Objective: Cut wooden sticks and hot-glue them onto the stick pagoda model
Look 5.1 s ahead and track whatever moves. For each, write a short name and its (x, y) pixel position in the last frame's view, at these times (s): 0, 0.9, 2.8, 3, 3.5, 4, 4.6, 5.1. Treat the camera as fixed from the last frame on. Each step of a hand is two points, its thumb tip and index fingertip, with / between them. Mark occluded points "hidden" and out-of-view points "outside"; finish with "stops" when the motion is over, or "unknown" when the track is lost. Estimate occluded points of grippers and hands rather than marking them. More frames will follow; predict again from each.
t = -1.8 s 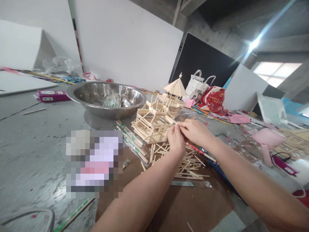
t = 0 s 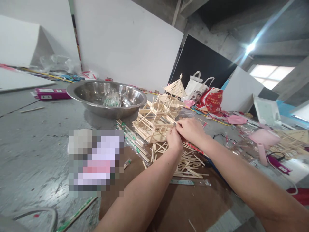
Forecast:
blue-handled cutters: (218, 170) (218, 170) (244, 142) (236, 140) (183, 151) (179, 155) stops
long wooden stick: (172, 122) (185, 138) (179, 133) (176, 130) (190, 134) (197, 139) stops
green-printed chopstick wrapper: hidden hidden (163, 175) (166, 175) (174, 174) (179, 174) stops
left hand: (177, 128)/(181, 130) (185, 143)/(183, 144) (170, 149)/(169, 156) (169, 147)/(167, 155) (176, 152)/(173, 161) (180, 160)/(179, 164) (182, 160)/(181, 162) (181, 159)/(179, 165)
right hand: (180, 124)/(179, 128) (189, 141)/(184, 140) (243, 148)/(244, 143) (237, 143)/(235, 138) (186, 157)/(183, 143) (186, 164)/(182, 149) (185, 164)/(182, 152) (186, 163)/(184, 156)

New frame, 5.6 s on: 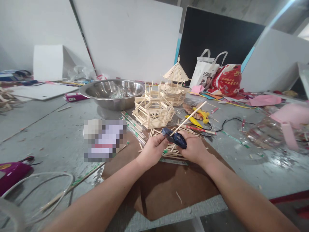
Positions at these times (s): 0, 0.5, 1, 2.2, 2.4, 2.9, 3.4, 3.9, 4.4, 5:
blue-handled cutters: (180, 140) (180, 141) (179, 139) (180, 139) (180, 139) (180, 141) (179, 138) (194, 123) (202, 130) (205, 135)
long wooden stick: (186, 120) (187, 120) (185, 120) (185, 120) (185, 121) (187, 123) (182, 118) (177, 112) (180, 128) (181, 137)
green-printed chopstick wrapper: (165, 152) (166, 152) (165, 152) (165, 152) (166, 152) (163, 155) (160, 157) (157, 159) (163, 154) (162, 154)
right hand: (179, 146)/(176, 135) (179, 147)/(177, 140) (179, 145)/(176, 136) (180, 145)/(176, 135) (180, 145)/(176, 135) (180, 147)/(176, 138) (178, 144)/(175, 132) (191, 130)/(195, 117) (194, 126)/(195, 121) (174, 141)/(175, 141)

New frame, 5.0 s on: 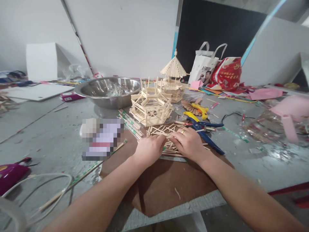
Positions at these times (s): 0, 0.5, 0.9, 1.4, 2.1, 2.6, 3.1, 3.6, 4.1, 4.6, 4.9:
long wooden stick: (179, 134) (186, 135) (181, 145) (180, 142) (177, 144) (177, 144) (175, 143) (180, 132) (185, 131) (164, 124) (162, 127)
short wooden stick piece: hidden hidden (159, 132) (160, 134) (156, 131) (156, 131) (152, 129) (156, 131) (157, 132) (163, 140) (165, 139)
green-printed chopstick wrapper: (159, 152) (159, 152) (158, 153) (158, 155) (156, 158) (154, 161) (152, 165) stops
left hand: (164, 141)/(162, 144) (165, 139)/(164, 144) (166, 133)/(168, 135) (169, 136)/(170, 137) (163, 131)/(160, 136) (163, 132)/(160, 135) (157, 127)/(153, 130) (162, 131)/(159, 133) (167, 135)/(165, 136) (169, 139)/(169, 144) (169, 137)/(168, 140)
right hand: (171, 138)/(173, 138) (175, 134)/(175, 135) (173, 136)/(172, 134) (168, 140)/(168, 139) (170, 141)/(167, 139) (171, 141)/(166, 139) (166, 147)/(166, 150) (174, 134)/(174, 131) (177, 134)/(177, 133) (171, 142)/(172, 132) (166, 150)/(167, 135)

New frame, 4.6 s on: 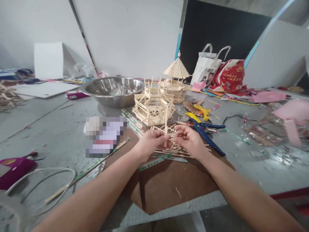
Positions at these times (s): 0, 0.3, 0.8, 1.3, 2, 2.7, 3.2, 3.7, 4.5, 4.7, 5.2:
blue-handled cutters: (205, 132) (205, 132) (205, 132) (205, 132) (200, 123) (183, 137) (183, 139) (182, 139) (184, 142) stops
long wooden stick: (166, 124) (165, 126) (166, 125) (156, 118) (163, 118) (180, 131) stops
short wooden stick piece: (165, 139) (167, 138) (168, 138) (158, 131) (161, 131) (170, 140) (169, 142) (169, 142) (171, 147) stops
left hand: (171, 138)/(171, 143) (172, 136)/(170, 139) (174, 138)/(173, 141) (163, 128)/(162, 133) (166, 133)/(165, 139) (171, 145)/(166, 152) (172, 147)/(168, 154) (172, 147)/(167, 156) (171, 151)/(171, 157) stops
right hand: (173, 141)/(174, 131) (168, 149)/(169, 134) (169, 149)/(168, 137) (195, 134)/(203, 117) (198, 127)/(197, 119) (182, 142)/(178, 133) (181, 144)/(180, 137) (181, 145)/(179, 137) (181, 148)/(179, 140) stops

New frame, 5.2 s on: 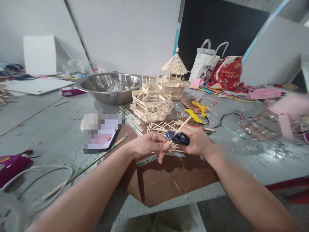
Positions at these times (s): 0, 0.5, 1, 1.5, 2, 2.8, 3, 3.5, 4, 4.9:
blue-handled cutters: (182, 138) (182, 137) (181, 133) (180, 134) (182, 132) (183, 134) (181, 133) (182, 134) (182, 134) (182, 131)
long wooden stick: (180, 129) (180, 128) (178, 123) (179, 123) (185, 119) (186, 121) (184, 120) stops
short wooden stick piece: (169, 142) (169, 140) (167, 134) (165, 133) (165, 131) (164, 130) stops
left hand: (170, 146)/(170, 154) (171, 145)/(170, 151) (170, 138)/(164, 146) (168, 135)/(167, 137) (171, 133)/(170, 140) (173, 134)/(172, 141) (173, 132)/(167, 140) (171, 132)/(171, 139) stops
right hand: (179, 144)/(178, 137) (179, 142)/(178, 136) (179, 138)/(180, 134) (178, 139)/(179, 135) (178, 138)/(179, 133) (179, 138)/(181, 135) (178, 138)/(179, 134) (179, 138)/(179, 133) (179, 138)/(178, 133) (180, 135)/(181, 128)

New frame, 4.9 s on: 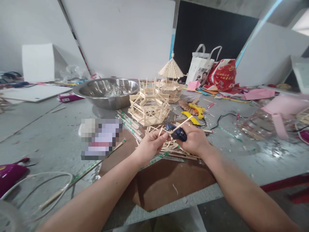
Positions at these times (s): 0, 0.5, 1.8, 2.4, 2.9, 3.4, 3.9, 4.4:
blue-handled cutters: (180, 133) (185, 129) (192, 130) stops
long wooden stick: (181, 125) (166, 123) (175, 136) (178, 137) hidden hidden hidden hidden
short wooden stick piece: (160, 132) (154, 129) hidden hidden (158, 132) (160, 134) (164, 138) (167, 141)
short wooden stick piece: hidden hidden hidden hidden (172, 134) (169, 137) (170, 137) (170, 140)
left hand: (168, 134)/(168, 140) (159, 130)/(158, 137) (159, 141)/(161, 142) (161, 139)/(159, 142) (168, 135)/(167, 138) (170, 137)/(169, 141) (173, 144)/(175, 147) (175, 150)/(174, 157)
right hand: (178, 137)/(179, 131) (178, 134)/(184, 123) (171, 138)/(173, 138) (172, 136)/(176, 140) (171, 132)/(169, 133) (167, 137)/(168, 136) (170, 136)/(170, 137) (168, 142)/(168, 144)

